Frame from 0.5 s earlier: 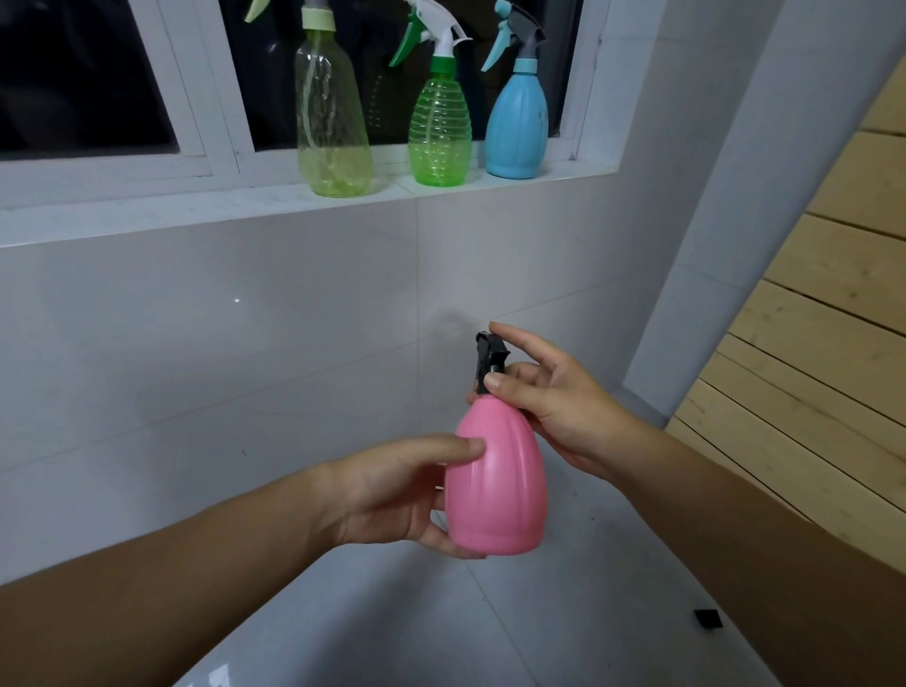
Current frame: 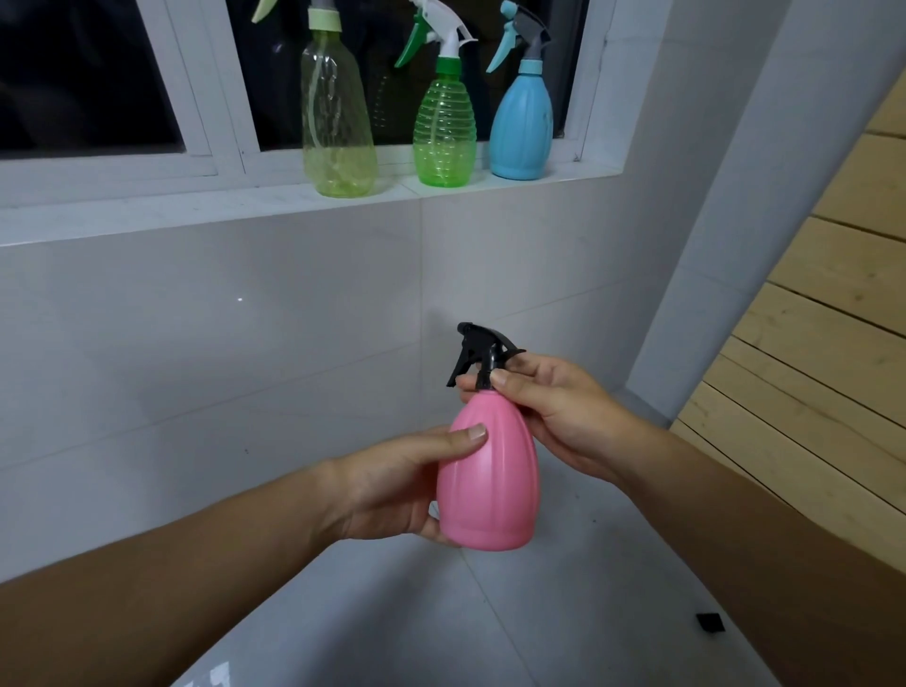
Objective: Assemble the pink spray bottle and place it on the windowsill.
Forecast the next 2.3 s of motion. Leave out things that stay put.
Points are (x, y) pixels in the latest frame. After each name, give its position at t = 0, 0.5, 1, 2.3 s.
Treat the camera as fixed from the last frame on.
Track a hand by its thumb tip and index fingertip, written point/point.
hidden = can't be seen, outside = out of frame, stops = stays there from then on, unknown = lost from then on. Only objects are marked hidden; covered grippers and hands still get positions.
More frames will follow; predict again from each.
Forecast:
pink spray bottle with black trigger: (488, 455) (484, 446) (496, 438) (204, 100)
left hand: (497, 444)/(510, 453) (503, 428)/(489, 428) (486, 440)/(500, 416) (215, 81)/(200, 88)
right hand: (491, 380)/(474, 373) (492, 374)/(480, 370) (499, 374)/(484, 365) (229, 110)/(226, 83)

